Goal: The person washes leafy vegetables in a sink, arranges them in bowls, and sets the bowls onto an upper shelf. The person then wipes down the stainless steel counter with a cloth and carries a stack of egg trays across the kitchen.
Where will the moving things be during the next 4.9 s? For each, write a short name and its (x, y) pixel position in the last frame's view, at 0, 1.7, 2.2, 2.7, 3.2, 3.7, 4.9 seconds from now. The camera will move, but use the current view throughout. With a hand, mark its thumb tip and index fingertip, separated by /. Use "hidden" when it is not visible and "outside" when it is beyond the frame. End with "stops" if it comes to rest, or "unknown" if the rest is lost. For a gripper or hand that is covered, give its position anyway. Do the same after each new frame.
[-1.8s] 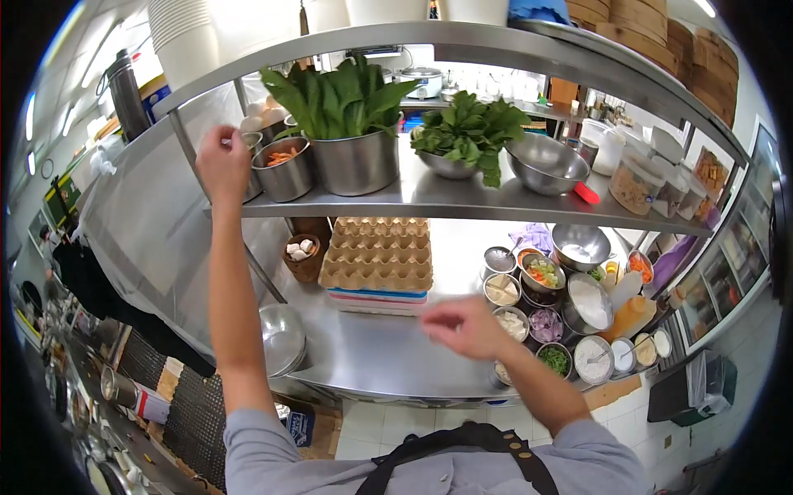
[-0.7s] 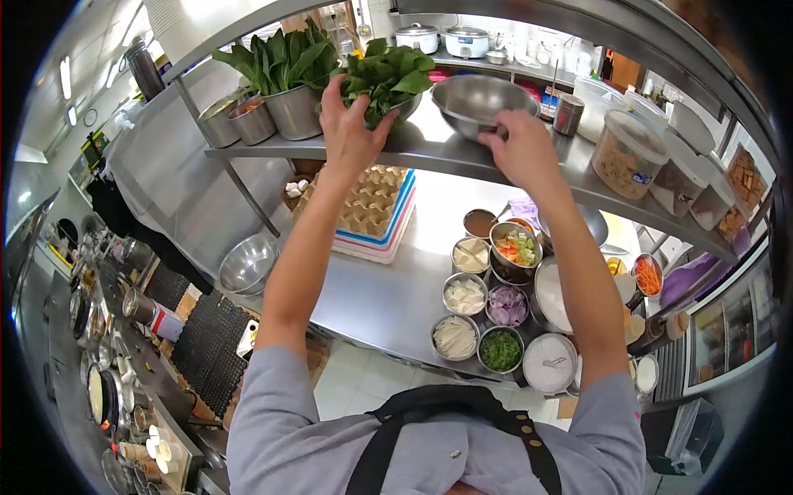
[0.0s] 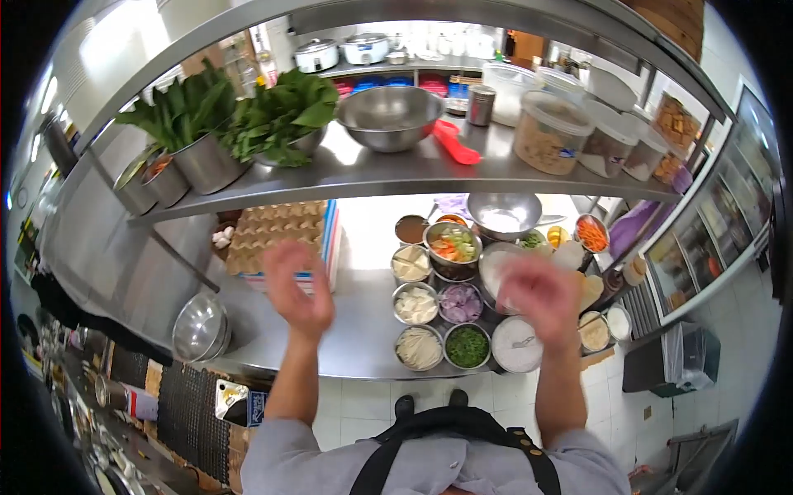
empty steel mixing bowl: (389, 118) (389, 118) (389, 118) (389, 118) (389, 118) (389, 118) (398, 80)
purple wiping cloth: (451, 203) (451, 203) (451, 203) (451, 203) (449, 201) (473, 134) (356, 164)
left hand: (326, 259)/(314, 247) (686, 266)/(684, 266) (660, 192)/(654, 189) (569, 149)/(558, 146) (445, 167)/(437, 174) (463, 130)/(461, 129) (408, 69)/(415, 67)
right hand: (507, 292)/(505, 268) (662, 346)/(663, 347) (640, 237)/(639, 238) (586, 155)/(582, 157) (562, 153)/(560, 155) (460, 112)/(461, 121) (363, 103)/(361, 100)

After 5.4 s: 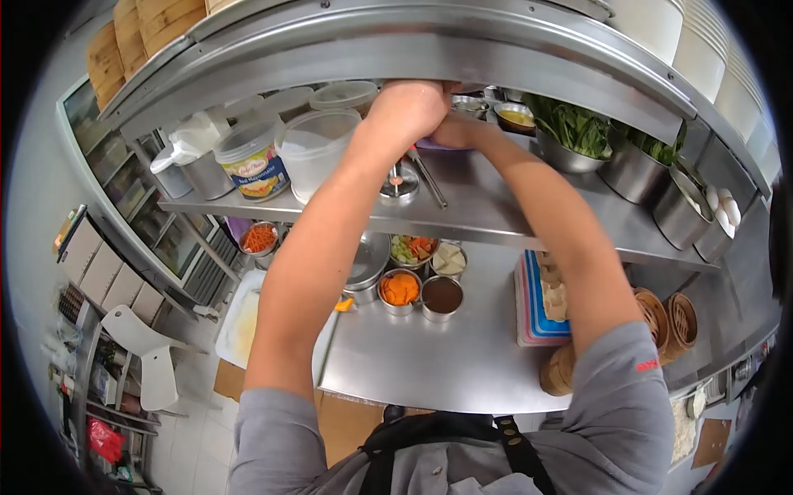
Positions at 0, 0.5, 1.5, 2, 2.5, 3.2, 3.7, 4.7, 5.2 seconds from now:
empty steel mixing bowl: hidden hidden (489, 133) (473, 132) stops
purple wiping cloth: (439, 144) (468, 118) (542, 208) (621, 208) (626, 214) (439, 297) (345, 340) (417, 373) hidden
left hand: (449, 88)/(454, 79) (466, 90)/(458, 74) (494, 151)/(483, 133) (584, 185)/(585, 165) (583, 173)/(577, 154) (490, 442)/(493, 433) (321, 416)/(325, 417) (435, 413)/(449, 404) outside
right hand: (431, 133)/(422, 128) (465, 136)/(459, 116) (584, 232)/(574, 203) (628, 212)/(636, 196) (650, 194)/(664, 159) (489, 312)/(488, 284) (335, 363)/(332, 356) outside outside

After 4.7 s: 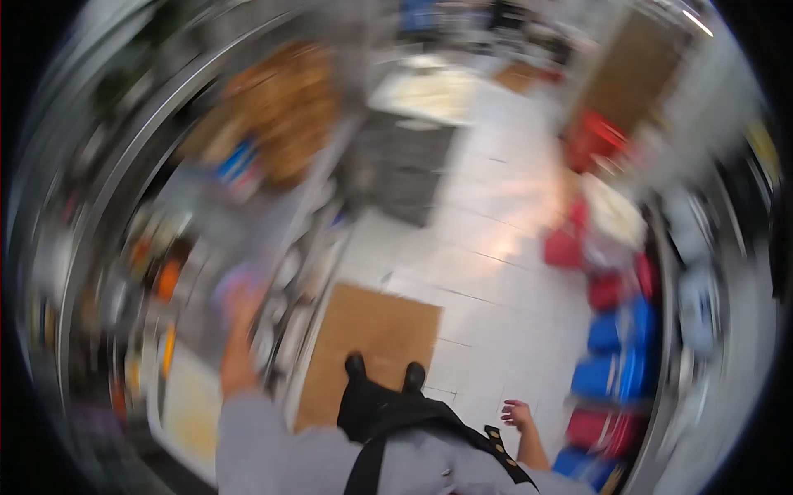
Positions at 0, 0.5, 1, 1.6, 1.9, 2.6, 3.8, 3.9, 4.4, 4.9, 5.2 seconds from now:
purple wiping cloth: (238, 288) hidden hidden (210, 333) (274, 204) (198, 337) hidden hidden hidden hidden hidden
brown cardboard egg tray: (213, 134) (213, 134) (213, 134) (213, 134) (213, 134) (210, 129) (577, 126) (579, 122) (604, 97) (624, 118) (619, 142)
clear plastic strip curtain: (632, 74) (632, 74) (632, 74) (632, 74) (632, 74) (632, 74) (632, 74) (632, 74) (631, 65) (610, 48) (604, 52)
left hand: (261, 276)/(257, 262) (394, 288)/(398, 270) (349, 334)/(347, 318) (223, 335)/(211, 331) (293, 211)/(283, 198) (210, 333)/(195, 338) (481, 173)/(477, 168) (484, 154)/(479, 149) (633, 95)/(643, 94) (619, 55)/(621, 47) (605, 54)/(601, 48)
right hand: (504, 408)/(503, 402) (413, 492)/(412, 493) (443, 481)/(441, 479) (517, 380)/(515, 380) (478, 315)/(478, 316) (213, 164)/(206, 150) (580, 126)/(580, 128) (582, 123)/(582, 124) (611, 105)/(616, 109) (629, 128)/(631, 132) (622, 150)/(623, 153)

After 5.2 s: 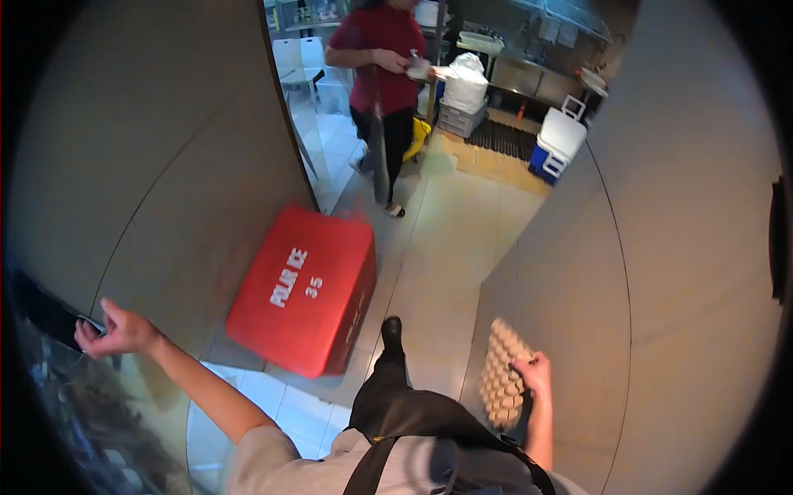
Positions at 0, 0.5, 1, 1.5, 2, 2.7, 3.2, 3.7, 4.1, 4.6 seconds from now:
brown cardboard egg tray: (506, 374) (449, 213) (435, 167) (431, 139) (417, 109) (322, 89) (325, 75) (324, 66) (325, 68) (319, 47)
mop with green handle: (408, 48) (408, 48) (408, 48) (408, 48) (408, 48) (408, 48) (408, 48) (408, 48) (276, 126) (290, 72)
clear plastic strip curtain: hidden hidden (361, 51) (361, 51) (361, 51) (280, 63) (274, 76) (275, 105) (265, 121) (265, 121)
left hand: (103, 293)/(77, 316) (427, 220)/(418, 236) (420, 167)/(426, 170) (414, 139)/(420, 144) (392, 96)/(394, 101) (288, 66)/(275, 57) (243, 58)/(244, 62) (200, 87)/(198, 87) (242, 117)/(241, 126) (283, 68)/(281, 72)
right hand: (514, 361)/(524, 360) (458, 246)/(463, 236) (448, 172)/(445, 170) (449, 154)/(452, 136) (430, 117)/(429, 115) (319, 83)/(321, 85) (327, 66)/(329, 66) (337, 53)/(338, 53) (341, 55)/(341, 56) (322, 37)/(322, 38)

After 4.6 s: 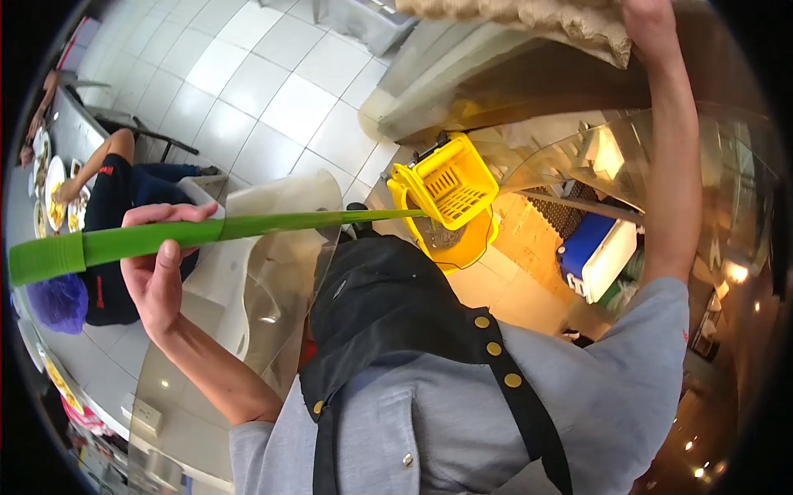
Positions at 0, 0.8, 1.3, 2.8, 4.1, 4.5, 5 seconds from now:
brown cardboard egg tray: (527, 19) (582, 360) (558, 400) (571, 312) (621, 261) (620, 233) (620, 246)
mop with green handle: (229, 228) (662, 343) (655, 163) (679, 188) (681, 261) (684, 224) (680, 238)
clear plastic strip curtain: (248, 316) (248, 316) hidden (736, 191) (589, 305) stops
left hand: (170, 243)/(171, 212) (670, 363)/(673, 341) (679, 161)/(685, 151) (687, 193)/(678, 172) (550, 264)/(539, 212) (429, 209)/(433, 152) (314, 271)/(294, 280)
right hand: outside (615, 356)/(621, 351) (583, 392)/(587, 386) (602, 297)/(580, 277) (651, 255)/(655, 248) (646, 225)/(659, 213) (648, 228)/(653, 227)

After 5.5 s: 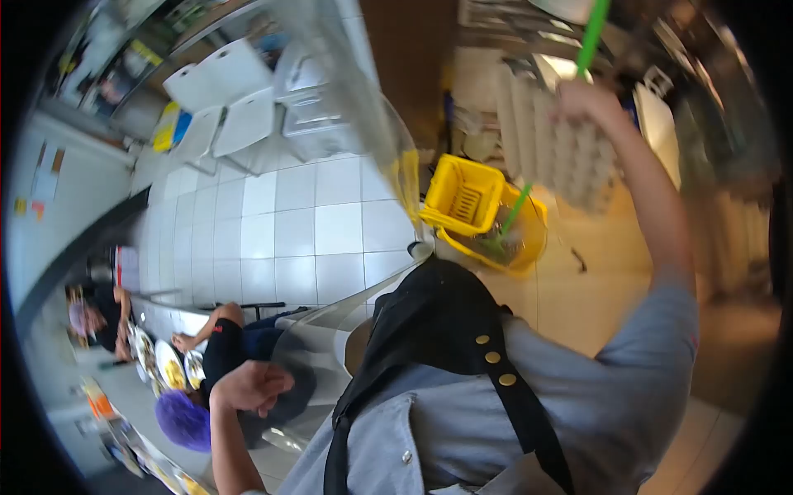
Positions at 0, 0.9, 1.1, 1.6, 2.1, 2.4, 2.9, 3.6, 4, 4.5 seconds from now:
brown cardboard egg tray: (555, 142) (230, 188) (235, 83) (273, 34) hidden hidden hidden hidden hidden hidden
mop with green handle: (585, 62) outside outside outside outside outside outside outside outside hidden
clear plastic strip curtain: (328, 346) (253, 330) (238, 294) (231, 288) (216, 277) (194, 259) (388, 291) outside hidden hidden
left hand: (285, 385)/(287, 392) (343, 369)/(352, 359) (341, 354)/(347, 340) (196, 235)/(201, 236) (202, 239)/(209, 248) (263, 240)/(273, 255) (453, 331)/(516, 311) (530, 144)/(534, 113) (632, 362)/(641, 359) (609, 414)/(605, 406)
right hand: (551, 122)/(566, 110) (239, 156)/(238, 152) (259, 70)/(259, 70) (281, 32)/(286, 33) (231, 120)/(229, 128) (187, 216)/(190, 235) (360, 361)/(410, 411) unknown

